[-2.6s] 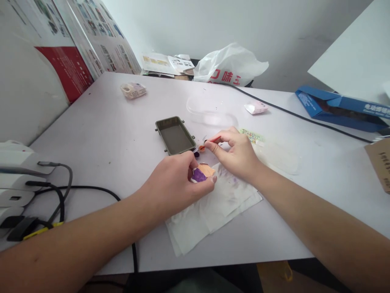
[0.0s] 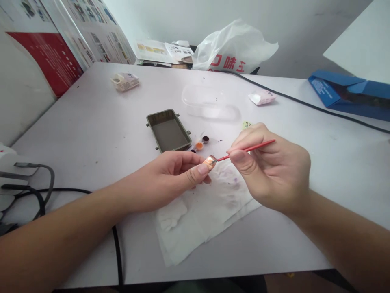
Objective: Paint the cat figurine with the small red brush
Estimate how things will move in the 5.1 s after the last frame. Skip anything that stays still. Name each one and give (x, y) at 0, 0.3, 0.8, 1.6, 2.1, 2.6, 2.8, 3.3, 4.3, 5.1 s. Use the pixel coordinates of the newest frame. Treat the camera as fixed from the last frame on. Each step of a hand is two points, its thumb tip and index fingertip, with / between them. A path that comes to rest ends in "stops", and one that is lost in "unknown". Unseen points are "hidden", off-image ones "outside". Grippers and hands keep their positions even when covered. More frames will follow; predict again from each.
small red paintbrush: (245, 151) (248, 151) (244, 163) (248, 156) (247, 159) (241, 155) (239, 155) (241, 156) (244, 156) (242, 158)
left hand: (215, 164)/(217, 179) (216, 163)/(215, 179) (215, 163)/(215, 173) (218, 166)/(218, 172) (214, 169)/(217, 170) (215, 173)/(216, 167) (214, 171)/(215, 165) (213, 172)/(216, 162) (214, 173)/(218, 164) (215, 174)/(221, 171)
right hand: (229, 156)/(232, 160) (233, 156)/(237, 159) (224, 163)/(229, 168) (230, 159)/(232, 164) (231, 162)/(235, 168) (226, 157)/(233, 166) (225, 157)/(234, 166) (226, 156)/(238, 167) (230, 155)/(242, 168) (228, 161)/(237, 173)

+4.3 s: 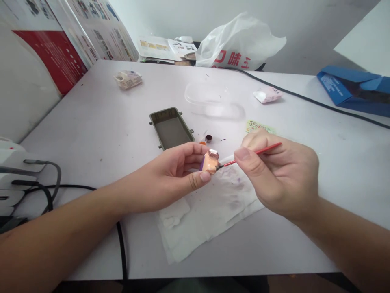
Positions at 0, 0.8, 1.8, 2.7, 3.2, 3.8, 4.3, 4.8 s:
small red paintbrush: (249, 155) (247, 158) (250, 167) (252, 172) (253, 173) (258, 166) (251, 166) (250, 168)
left hand: (217, 172)/(222, 164) (219, 173)/(225, 170) (218, 170)/(224, 173) (220, 166)/(222, 175) (222, 168)/(223, 178) (220, 168)/(222, 173) stops
right hand: (234, 155)/(246, 167) (232, 161)/(242, 173) (229, 163)/(245, 178) (228, 163)/(242, 178) (230, 166)/(243, 181) (235, 161)/(250, 176) (233, 162)/(247, 176) (230, 164)/(243, 177)

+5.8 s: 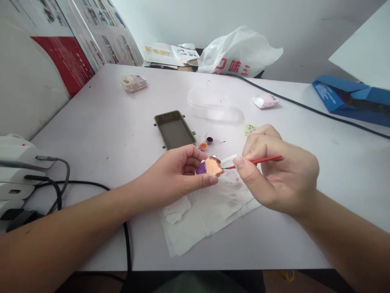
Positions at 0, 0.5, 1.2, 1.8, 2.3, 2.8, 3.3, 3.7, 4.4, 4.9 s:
orange and purple cat figurine: (210, 167) (210, 168) (211, 169) (211, 169) (211, 170) (212, 167) (205, 169) (207, 174) (210, 179) (211, 180)
small red paintbrush: (252, 162) (255, 159) (254, 157) (250, 161) (255, 162) (277, 142) (264, 142) (239, 126) (213, 137) (214, 137)
left hand: (223, 178)/(210, 168) (222, 180)/(210, 166) (223, 181)/(213, 168) (223, 183)/(212, 169) (223, 184)/(210, 169) (213, 159)/(228, 169) (205, 158)/(219, 174) (205, 162)/(221, 178) (211, 170)/(225, 187) (210, 172)/(224, 188)
right hand: (234, 164)/(250, 174) (237, 161)/(252, 172) (237, 158)/(253, 170) (235, 160)/(254, 172) (239, 162)/(260, 174) (266, 134)/(274, 155) (257, 134)/(261, 152) (230, 123)/(235, 131) (206, 138)/(209, 145) (206, 138)/(208, 144)

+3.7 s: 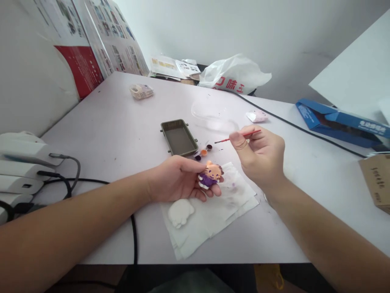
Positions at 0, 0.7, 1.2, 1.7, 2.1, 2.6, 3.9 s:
orange and purple cat figurine: (210, 176) (213, 180) (214, 181) (210, 172) (206, 168) (204, 168) (202, 166)
small red paintbrush: (238, 137) (215, 144) (215, 145) (247, 141) (245, 155) (238, 157) (249, 174)
left hand: (209, 165)/(222, 179) (214, 172)/(225, 187) (214, 173)/(225, 187) (207, 163)/(222, 179) (205, 159)/(215, 179) (205, 159)/(212, 179) (204, 160)/(208, 180)
right hand: (230, 134)/(234, 140) (208, 145)/(210, 151) (209, 145)/(210, 150) (240, 136)/(243, 147) (240, 154)/(241, 159) (232, 156)/(235, 165) (231, 175)/(238, 176)

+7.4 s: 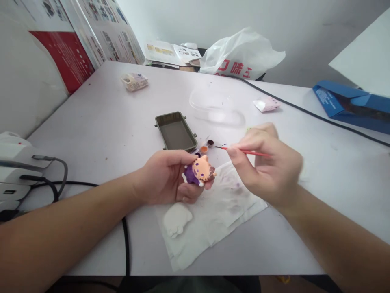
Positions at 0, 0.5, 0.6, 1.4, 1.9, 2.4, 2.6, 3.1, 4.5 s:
orange and purple cat figurine: (199, 171) (212, 191) (211, 187) (195, 169) (193, 173) (192, 174) (192, 175) (192, 175) (183, 166)
small red paintbrush: (241, 151) (216, 145) (216, 146) (258, 159) (244, 163) (236, 163) (234, 164) (238, 163) (224, 159)
left hand: (202, 161)/(207, 184) (222, 210)/(215, 206) (221, 203)/(212, 204) (197, 163)/(208, 178) (196, 160)/(204, 184) (197, 162)/(202, 184) (197, 162)/(201, 184) (197, 161)/(198, 183) (192, 153)/(172, 183)
right hand: (230, 153)/(237, 160) (212, 147)/(212, 150) (211, 148)/(210, 151) (246, 154)/(253, 168) (232, 161)/(241, 173) (225, 159)/(234, 174) (223, 159)/(232, 174) (231, 159)/(238, 173) (218, 157)/(220, 166)

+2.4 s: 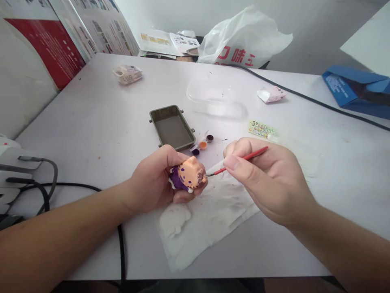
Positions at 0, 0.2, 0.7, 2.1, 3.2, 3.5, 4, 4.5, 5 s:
orange and purple cat figurine: (188, 175) (187, 176) (187, 176) (176, 167) (177, 165) (183, 169) (202, 175) (202, 174) (199, 171)
small red paintbrush: (237, 162) (235, 163) (239, 162) (222, 158) (250, 131) (252, 130) (249, 127) (219, 140) (232, 134)
left hand: (193, 162)/(199, 185) (193, 161)/(198, 185) (193, 160)/(194, 184) (186, 152)/(164, 186) (181, 129)/(179, 183) (190, 140)/(192, 179) (219, 179)/(205, 182) (205, 181)/(199, 178) (200, 178)/(195, 171)
right hand: (225, 158)/(235, 174) (222, 157)/(233, 173) (231, 157)/(239, 173) (215, 155)/(218, 166) (246, 125)/(243, 138) (245, 125)/(243, 138) (239, 125)/(241, 132) (210, 140)/(211, 144) (222, 133)/(224, 137)

